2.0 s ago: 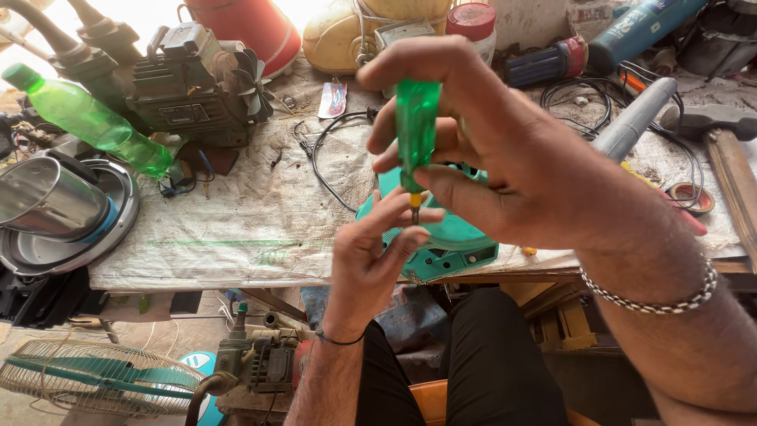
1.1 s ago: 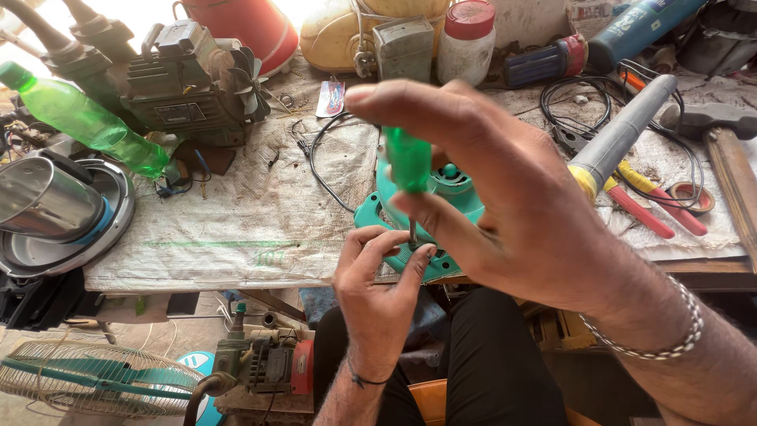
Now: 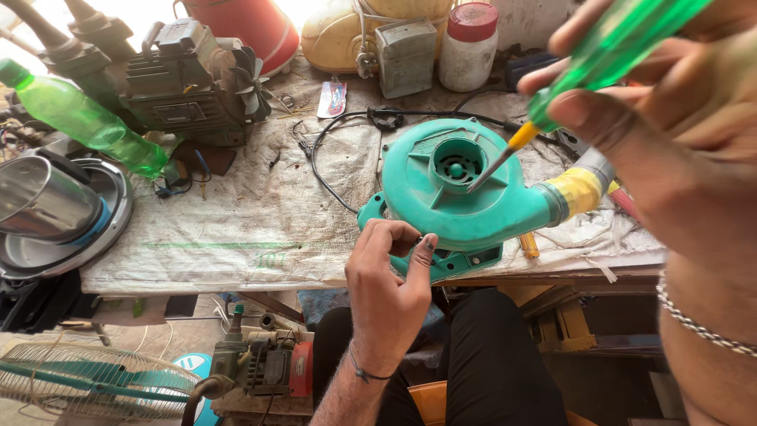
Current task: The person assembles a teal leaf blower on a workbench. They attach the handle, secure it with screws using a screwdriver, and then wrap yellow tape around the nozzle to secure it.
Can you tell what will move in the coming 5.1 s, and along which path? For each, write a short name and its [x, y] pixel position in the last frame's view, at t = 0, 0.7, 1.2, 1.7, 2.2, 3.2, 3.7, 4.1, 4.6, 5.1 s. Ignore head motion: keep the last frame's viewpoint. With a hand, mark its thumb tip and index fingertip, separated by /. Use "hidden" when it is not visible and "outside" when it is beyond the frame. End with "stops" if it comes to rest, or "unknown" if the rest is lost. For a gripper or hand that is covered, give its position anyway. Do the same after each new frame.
green-handled screwdriver: [574, 85] [403, 55] [407, 56] [382, 58] [369, 57] [370, 63] [359, 78] [366, 59] [374, 69] [376, 72]
small dark screw: [420, 240] hidden hidden hidden hidden hidden [324, 228] stops
left hand: [432, 236]/[417, 242] [441, 219]/[413, 254] [434, 239]/[423, 245] [432, 219]/[409, 255] [429, 239]/[414, 244] [364, 191]/[339, 162] [442, 183]/[411, 138] [446, 184]/[412, 139] [440, 185]/[408, 138] [439, 188]/[407, 138]
right hand: [560, 106]/[566, 56] [399, 58]/[408, 3] [402, 54]/[407, 4] [365, 60]/outside [355, 56]/[364, 8] outside/[352, 31] outside/[355, 48] outside/[383, 27] outside/[364, 26] outside/[374, 24]

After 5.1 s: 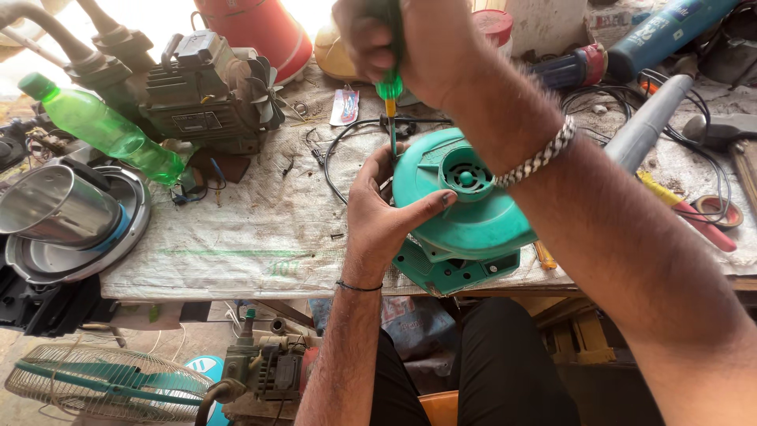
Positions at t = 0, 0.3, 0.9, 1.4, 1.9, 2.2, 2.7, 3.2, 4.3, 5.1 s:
green-handled screwdriver: [389, 80] [393, 81] [377, 75] [392, 80] [376, 69] [379, 75] [389, 68] [367, 74] [367, 55] [723, 141]
left hand: [452, 197]/[419, 147] [456, 199]/[423, 150] [452, 199]/[417, 147] [451, 198]/[415, 148] [449, 199]/[412, 148] [449, 198]/[406, 149] [450, 198]/[406, 150] [391, 160]/[400, 148] [383, 163]/[392, 145] [404, 140]/[393, 151]
right hand: outside/[388, 33] outside/[390, 29] outside/[369, 32] outside/[398, 38] outside/[384, 48] outside/[382, 44] outside/[399, 13] outside [354, 73]/outside outside/[744, 139]

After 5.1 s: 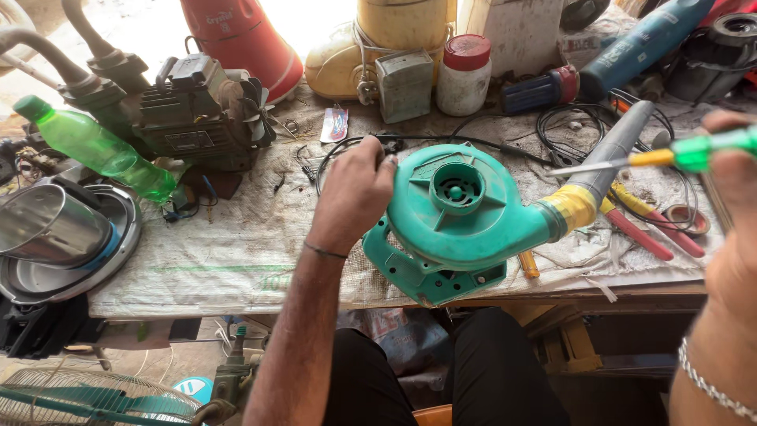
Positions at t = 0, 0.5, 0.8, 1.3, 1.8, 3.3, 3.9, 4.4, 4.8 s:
green-handled screwdriver: [686, 154] [656, 177] [658, 187] [671, 196] [656, 196] [567, 136] [580, 90] [497, 64] [498, 59]
left hand: [393, 155]/[382, 166] [391, 151]/[375, 168] [378, 174]/[371, 169] [386, 151]/[380, 166] [388, 157]/[375, 170] [323, 255]/[322, 247] [405, 176]/[398, 141] [457, 137]/[470, 131] [455, 136]/[470, 130]
right hand: [723, 162]/[705, 152] [684, 183]/[711, 166] [688, 196]/[712, 176] [703, 207]/[720, 191] [682, 202]/[703, 187] [544, 145]/[588, 53] [566, 90]/[633, 5] [484, 59]/outside [485, 54]/outside

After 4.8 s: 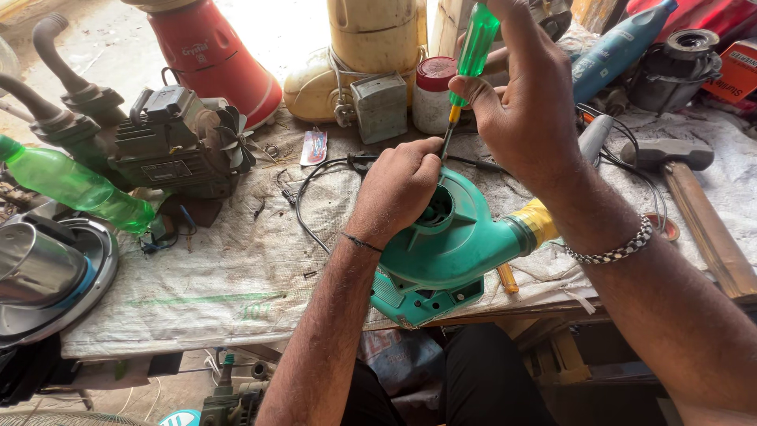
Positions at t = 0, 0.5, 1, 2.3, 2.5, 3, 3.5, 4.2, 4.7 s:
green-handled screwdriver: [464, 83] [447, 85] [454, 90] [452, 77] [465, 91] [462, 86] [459, 75] [465, 79] [467, 64]
teal leaf blower with grey nozzle: [438, 234] [441, 233] [439, 237] [438, 235] [442, 234] [445, 233] [446, 225] [450, 228] [452, 229]
left hand: [431, 155]/[446, 148] [480, 194]/[434, 170] [471, 200]/[442, 160] [473, 203]/[441, 157] [477, 176]/[444, 152] [457, 141]/[455, 131] [463, 135]/[450, 131] [482, 138]/[453, 139] [461, 136]/[459, 129]
right hand: [452, 77]/[477, 4] [434, 35]/[438, 17] [453, 8]/[448, 41] [445, 11]/outside [456, 9]/[452, 32] outside/[440, 21] outside [457, 41]/outside [441, 85]/outside

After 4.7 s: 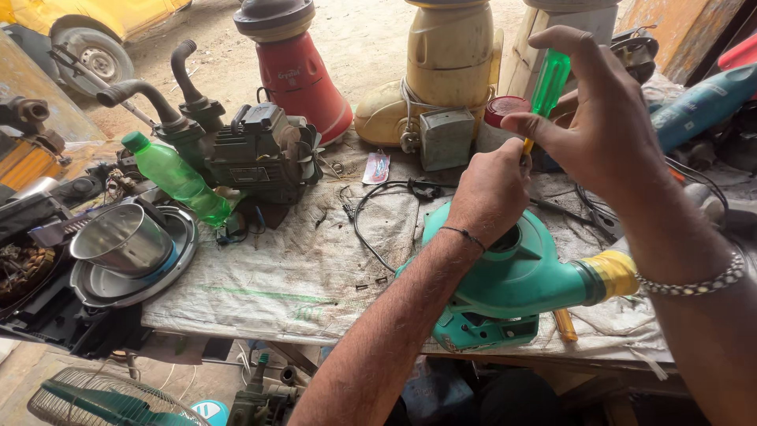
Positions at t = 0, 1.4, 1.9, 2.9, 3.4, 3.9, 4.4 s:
green-handled screwdriver: [541, 106] [543, 110] [575, 137] outside [668, 333] [585, 272] [585, 272]
teal leaf blower with grey nozzle: [503, 265] [483, 270] stops
yellow tape: [612, 275] [612, 275] [612, 275] [612, 275] [612, 275] [612, 275] [596, 263]
left hand: [523, 173]/[520, 167] [502, 195]/[498, 169] [494, 190]/[496, 170] [500, 187]/[505, 188] [497, 182]/[497, 184] [497, 184]/[495, 186] [491, 186]/[491, 187]
right hand: [511, 124]/[544, 41] [524, 109]/[550, 31] [565, 133]/[615, 32] outside [649, 344]/[715, 358] [596, 302]/[626, 287] [563, 311]/[610, 257]

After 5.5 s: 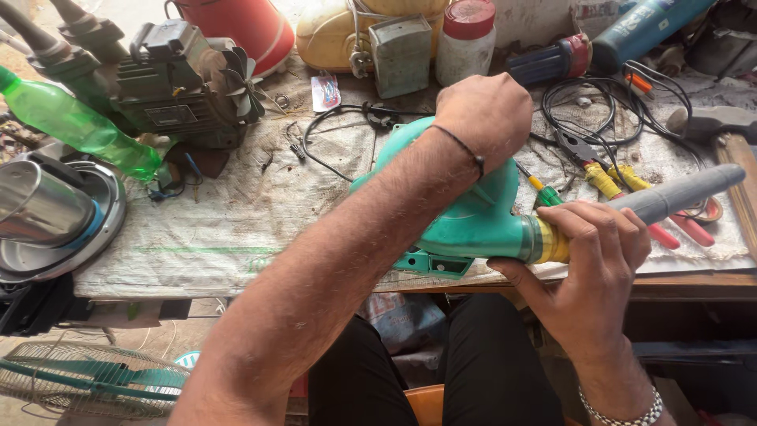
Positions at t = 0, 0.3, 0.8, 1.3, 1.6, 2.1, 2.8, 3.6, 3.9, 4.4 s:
teal leaf blower with grey nozzle: [455, 204] [443, 196] [433, 194] [423, 192] [422, 182] [434, 137] [433, 133] [438, 134] [439, 132] [439, 142]
yellow tape: [550, 239] [555, 241] [545, 242] [512, 249] [513, 221] [517, 121] [522, 100] [529, 98] [533, 91] [540, 112]
left hand: [509, 121]/[510, 124] [426, 103]/[403, 114] [317, 228]/[313, 215] [465, 276]/[472, 191] [451, 217]/[483, 154] [458, 148]/[473, 105] [463, 137]/[461, 94] [467, 137]/[472, 92] [466, 133]/[468, 90] [471, 141]/[483, 98]
right hand: [490, 263]/[545, 213] [519, 269]/[556, 206] [545, 261]/[570, 205] [559, 256]/[565, 218] [542, 231]/[573, 197] [546, 158]/[567, 102] [526, 129]/[536, 128] [539, 46]/[562, 48] [528, 35]/[550, 33] [554, 98]/[565, 85]

